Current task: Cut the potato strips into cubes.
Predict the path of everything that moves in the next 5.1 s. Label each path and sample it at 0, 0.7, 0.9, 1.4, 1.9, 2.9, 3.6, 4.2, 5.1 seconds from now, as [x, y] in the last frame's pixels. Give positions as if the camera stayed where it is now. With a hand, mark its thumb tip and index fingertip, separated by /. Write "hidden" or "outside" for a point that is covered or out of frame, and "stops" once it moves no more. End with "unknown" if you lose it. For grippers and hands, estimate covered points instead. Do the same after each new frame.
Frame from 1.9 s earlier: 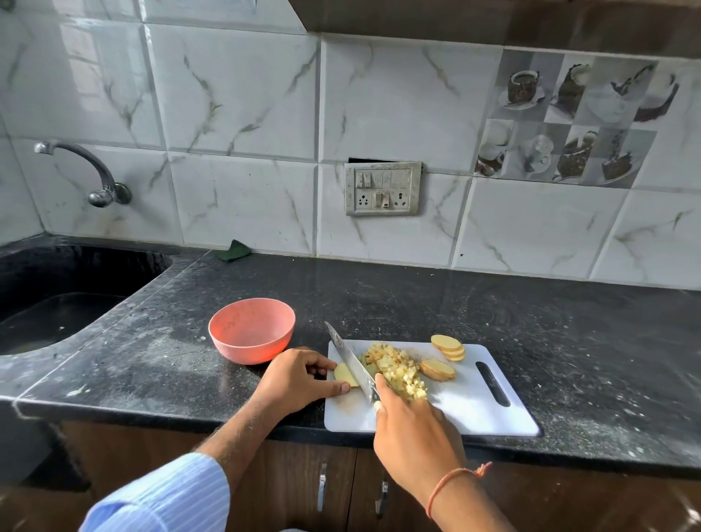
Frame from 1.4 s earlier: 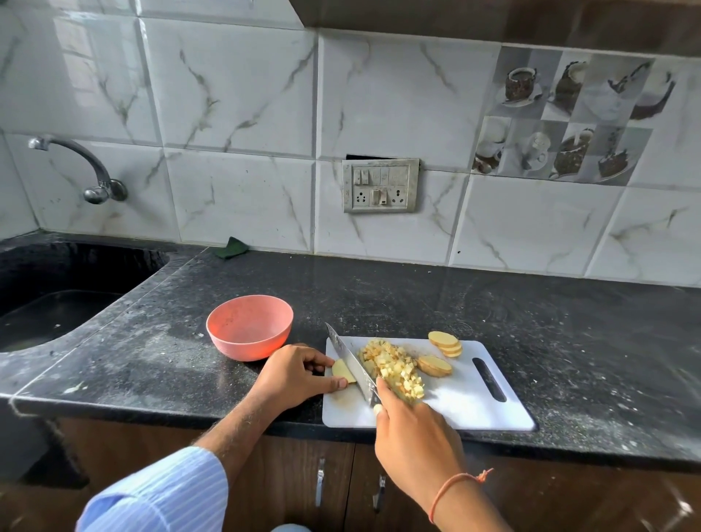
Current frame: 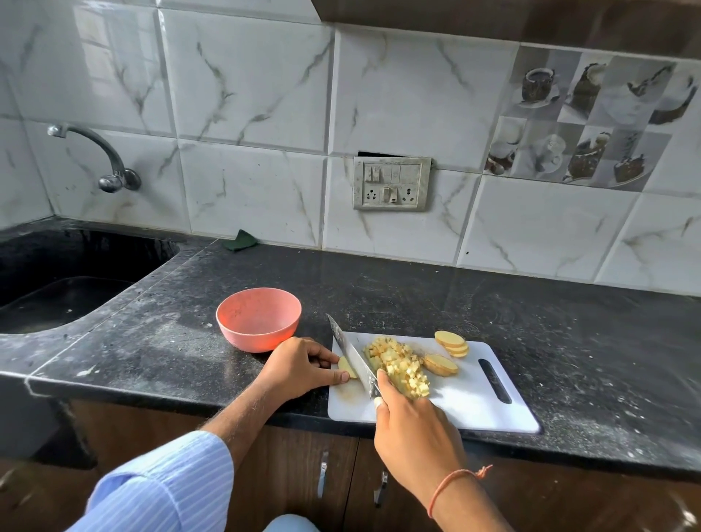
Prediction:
kitchen knife with black handle: [359, 363] [359, 366] [358, 359] [347, 355] [359, 365] [354, 368] [355, 372] [362, 351] [378, 332]
potato slice cut into strips: [347, 367] [347, 368] [347, 367] [345, 368] [346, 368] [348, 367] [351, 362] [341, 354] [352, 322]
left hand: [349, 376]/[336, 363] [349, 377]/[337, 363] [349, 378]/[336, 365] [347, 375]/[336, 364] [348, 375]/[336, 364] [345, 374]/[336, 366] [345, 373]/[337, 364] [338, 357]/[341, 361] [352, 304]/[370, 314]
right hand: [382, 391]/[385, 353] [381, 394]/[382, 356] [382, 386]/[387, 349] [365, 379]/[368, 345] [381, 389]/[384, 352] [376, 390]/[380, 354] [373, 401]/[378, 362] [399, 370]/[395, 394] [410, 355]/[413, 384]

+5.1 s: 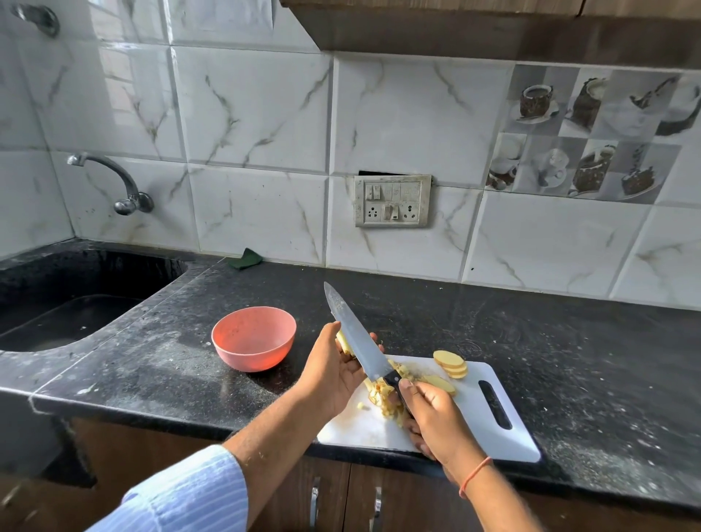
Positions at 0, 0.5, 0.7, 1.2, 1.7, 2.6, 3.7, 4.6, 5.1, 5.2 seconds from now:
kitchen knife with black handle: [369, 352] [383, 345] [386, 342] [387, 343] [384, 343] [368, 379] [360, 377] [351, 376] [345, 378] [350, 384]
potato slice cut into strips: [344, 342] [344, 348] [349, 343] [338, 383] [343, 393] [336, 394] [342, 390] stops
left hand: [343, 323]/[363, 334] [354, 344]/[359, 347] [347, 350]/[353, 355] [331, 392]/[355, 371] [347, 405]/[352, 380] [309, 380]/[322, 369] [343, 392]/[341, 372] stops
right hand: [401, 377]/[403, 407] [411, 372]/[401, 398] [414, 372]/[404, 395] [415, 372]/[402, 394] [413, 372]/[403, 395] [391, 403]/[395, 427] [382, 406]/[380, 421] [371, 410]/[376, 370] [369, 431]/[370, 374] [376, 433]/[376, 378]

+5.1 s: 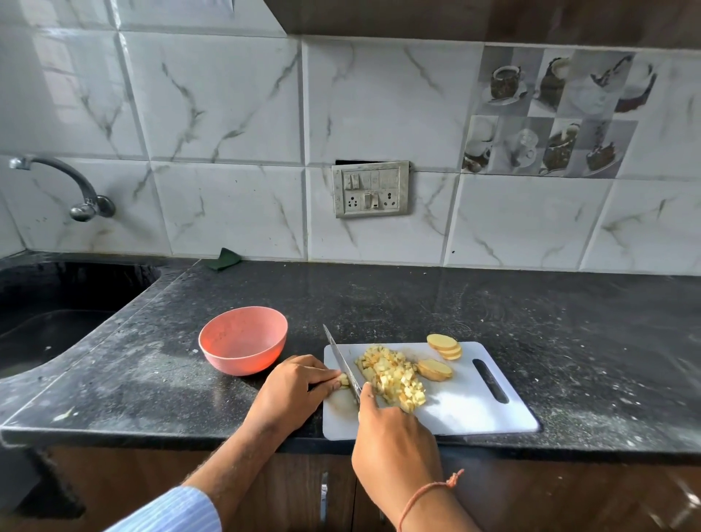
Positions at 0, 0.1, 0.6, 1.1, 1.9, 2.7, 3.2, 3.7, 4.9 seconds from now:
kitchen knife with black handle: [347, 372] [353, 378] [356, 367] [342, 369] [360, 367] [364, 380] [355, 376] [351, 380] [343, 372]
right hand: [376, 422]/[371, 365] [384, 423]/[378, 369] [381, 401]/[383, 359] [371, 416]/[367, 362] [387, 402]/[386, 360] [393, 425]/[390, 372] [378, 411]/[380, 366] [385, 428]/[377, 371] [375, 428]/[368, 369]

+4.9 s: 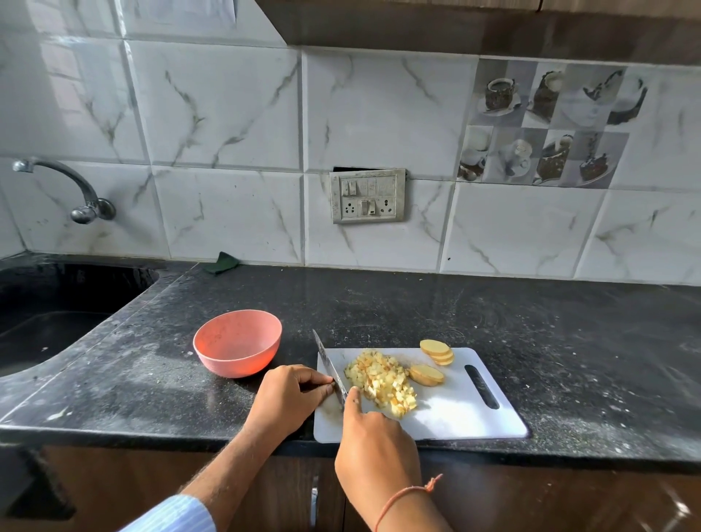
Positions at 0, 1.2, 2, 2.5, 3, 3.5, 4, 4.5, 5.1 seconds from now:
kitchen knife with black handle: [334, 375] [387, 353] [350, 378] [346, 382] [356, 384] [341, 384] [338, 389] [378, 370] [431, 340]
left hand: [330, 388]/[330, 382] [316, 386]/[324, 375] [323, 389]/[321, 392] [325, 386]/[326, 388] [325, 384]/[324, 387] [325, 384]/[326, 384] [321, 383]/[318, 378] [323, 380]/[322, 372] [350, 371]/[338, 364]
right hand: [365, 431]/[360, 373] [419, 378]/[409, 385] [370, 403]/[366, 384] [369, 420]/[368, 373] [382, 419]/[382, 376] [370, 421]/[366, 372] [363, 419]/[364, 375] [408, 396]/[400, 371] [461, 373]/[451, 352]

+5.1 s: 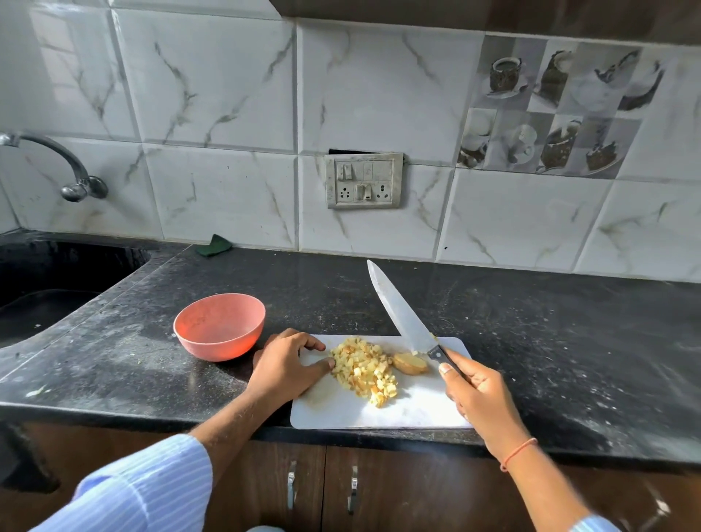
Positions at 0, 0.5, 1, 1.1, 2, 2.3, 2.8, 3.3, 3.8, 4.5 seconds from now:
kitchen knife with black handle: [415, 330] [450, 315] [451, 313] [451, 312] [381, 338] [333, 363] [343, 366] [337, 365] [332, 366] [328, 363]
round potato slice: [410, 361] [414, 362] [413, 350] [411, 338] [310, 374] stops
left hand: [333, 359]/[321, 351] [414, 356]/[409, 333] [429, 355]/[410, 345] [430, 344]/[408, 342] [308, 385]/[307, 361] [310, 383]/[312, 353] [325, 388]/[312, 351] [326, 390]/[316, 356] [324, 384]/[309, 362] [324, 385]/[305, 365]
right hand: [444, 365]/[435, 343] [472, 355]/[465, 339] [473, 353]/[470, 335] [473, 354]/[471, 336] [408, 368]/[399, 347] [357, 384]/[356, 369] [371, 395]/[371, 365] [360, 389]/[367, 358] [354, 390]/[358, 357] [346, 392]/[348, 354]

